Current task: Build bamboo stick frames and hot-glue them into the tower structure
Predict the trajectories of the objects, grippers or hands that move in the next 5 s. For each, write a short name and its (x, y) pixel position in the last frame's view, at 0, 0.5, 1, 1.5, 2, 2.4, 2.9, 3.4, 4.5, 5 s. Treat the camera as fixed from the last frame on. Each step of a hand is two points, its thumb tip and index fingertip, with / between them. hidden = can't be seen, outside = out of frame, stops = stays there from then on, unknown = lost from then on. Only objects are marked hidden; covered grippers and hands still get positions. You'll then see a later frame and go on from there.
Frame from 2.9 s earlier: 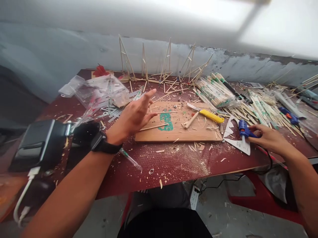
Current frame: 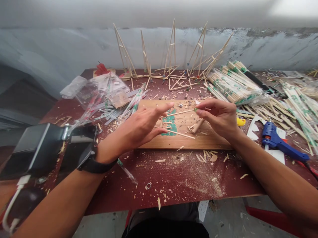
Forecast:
A-shaped bamboo stick frame: (171, 123) (171, 123) (171, 123) (170, 123) (170, 123) (170, 123) (170, 123) (170, 123) (160, 114) (157, 111)
small green bead: (195, 109) (195, 110) (196, 109) (194, 110) (194, 109) (193, 110) (194, 110) (194, 109) (183, 91) (179, 87)
left hand: (164, 127)/(173, 106) (163, 126)/(174, 106) (164, 127)/(174, 106) (164, 127)/(175, 107) (163, 127)/(175, 105) (164, 128)/(177, 107) (163, 128)/(176, 109) (163, 127)/(175, 108) (159, 120)/(162, 95) (159, 119)/(158, 93)
right hand: (196, 112)/(196, 111) (194, 111)/(195, 110) (195, 110)/(196, 107) (194, 113)/(195, 110) (193, 112)/(195, 107) (192, 113)/(194, 110) (192, 113)/(194, 110) (192, 113)/(194, 109) (230, 112)/(232, 114) (274, 147)/(281, 145)

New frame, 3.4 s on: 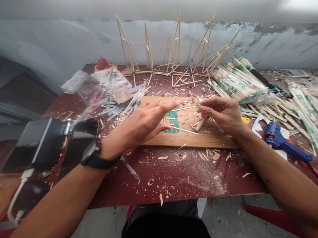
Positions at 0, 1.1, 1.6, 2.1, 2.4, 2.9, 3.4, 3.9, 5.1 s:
blue hot glue gun: (278, 138) hidden (280, 140) outside (278, 100) (221, 107) stops
A-shaped bamboo stick frame: (174, 120) (165, 110) (161, 108) (160, 107) (158, 106) (155, 106) stops
small green bead: (199, 106) (189, 87) (184, 83) (180, 82) (179, 80) (175, 79) stops
left hand: (167, 124)/(180, 105) (162, 117)/(167, 91) (162, 116)/(163, 89) (160, 114)/(160, 88) (159, 113)/(158, 86) stops
right hand: (196, 110)/(198, 106) (236, 110)/(238, 112) (277, 147)/(284, 145) outside (256, 104)/(252, 107) (211, 113)/(213, 120) (211, 113)/(215, 122) (211, 112)/(216, 123) (211, 114)/(218, 124)

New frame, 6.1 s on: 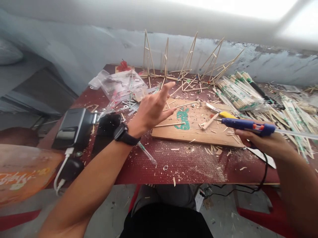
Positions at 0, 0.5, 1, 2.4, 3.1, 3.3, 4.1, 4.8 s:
blue hot glue gun: (249, 127) (281, 139) (271, 143) stops
A-shaped bamboo stick frame: (170, 104) (171, 103) (172, 105) (176, 111) stops
small green bead: (188, 81) (188, 81) (190, 83) (195, 94) stops
left hand: (171, 107)/(173, 85) (172, 107)/(173, 85) (173, 109)/(175, 87) (176, 116)/(181, 94) stops
right hand: (231, 133)/(244, 136) (267, 145)/(280, 145) (266, 136)/(269, 135) (200, 117)/(208, 122) (202, 115)/(207, 118) (203, 116)/(206, 119) (203, 117)/(205, 115) (204, 115)/(203, 115)

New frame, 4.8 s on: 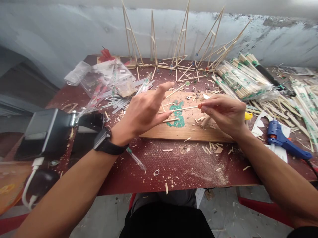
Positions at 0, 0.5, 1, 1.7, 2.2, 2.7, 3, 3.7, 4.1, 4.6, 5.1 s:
A-shaped bamboo stick frame: (166, 106) (166, 105) (166, 106) (166, 106) (161, 101) (157, 99) (159, 102) stops
short bamboo stick: (165, 121) (165, 121) (165, 121) (165, 121) (165, 121) (165, 121) (165, 121) (165, 121) (165, 121) (161, 123) (166, 114)
small green bead: (187, 83) (187, 83) (188, 84) (188, 84) (182, 77) (177, 84) (177, 89) (181, 92) stops
small orange-red bead: (200, 106) (200, 106) (199, 107) (199, 107) (195, 101) (187, 101) (187, 106) (185, 109) stops
left hand: (166, 110)/(171, 85) (166, 111)/(171, 85) (167, 111)/(171, 86) (167, 110)/(171, 85) (162, 106)/(164, 79) (159, 104)/(159, 81) (160, 107)/(162, 85) (157, 106)/(161, 86) (154, 105)/(159, 83) (153, 102)/(161, 86) (153, 101)/(161, 89)
right hand: (201, 109)/(199, 108) (201, 109)/(200, 109) (199, 110)/(199, 109) (199, 111)/(199, 109) (202, 108)/(200, 104) (203, 108)/(200, 106) (203, 110)/(200, 107) (202, 110)/(197, 109) (202, 112)/(198, 114) (184, 121)/(182, 125) (191, 112)/(189, 116)

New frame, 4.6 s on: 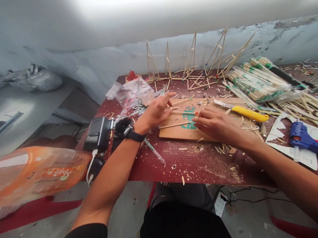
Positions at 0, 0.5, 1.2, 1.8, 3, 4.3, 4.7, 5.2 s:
A-shaped bamboo stick frame: (173, 109) (173, 108) (171, 105) (170, 97) (180, 94) (184, 71) (199, 69) (194, 80)
short bamboo stick: (176, 125) (181, 118) (193, 110) (186, 123) stops
small green bead: (191, 99) (191, 99) (189, 97) (188, 81) hidden hidden hidden hidden
small orange-red bead: (196, 113) (197, 113) (195, 112) (197, 97) (183, 73) hidden hidden hidden
left hand: (169, 109)/(175, 96) (169, 107)/(175, 98) (169, 109)/(172, 93) (169, 102)/(167, 85) (182, 100)/(177, 102) (172, 95)/(171, 98) (176, 99)/(174, 100) (176, 99)/(174, 100)
right hand: (196, 123)/(194, 127) (201, 115)/(200, 119) (213, 106)/(209, 107) (217, 100)/(214, 104) (180, 112)/(177, 115) (186, 53)/(189, 55) (201, 50)/(207, 55) (189, 67)/(191, 67)

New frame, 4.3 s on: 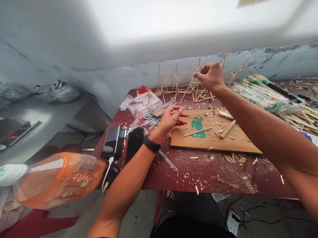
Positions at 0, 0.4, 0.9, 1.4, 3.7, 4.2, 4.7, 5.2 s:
A-shaped bamboo stick frame: (191, 87) (205, 85) (200, 94) hidden hidden hidden hidden hidden
plastic-wrapped pair of chopsticks: hidden hidden hidden hidden hidden hidden (278, 80) (210, 103)
left hand: (184, 107)/(182, 110) (187, 111)/(185, 111) (187, 111)/(186, 112) (185, 111)/(183, 112) (185, 124)/(190, 117) (186, 122)/(192, 118) (184, 122)/(190, 117) (178, 102)/(167, 89)
right hand: (194, 73)/(195, 74) (206, 70)/(211, 74) (196, 84)/(197, 83) (187, 100)/(188, 99) unknown

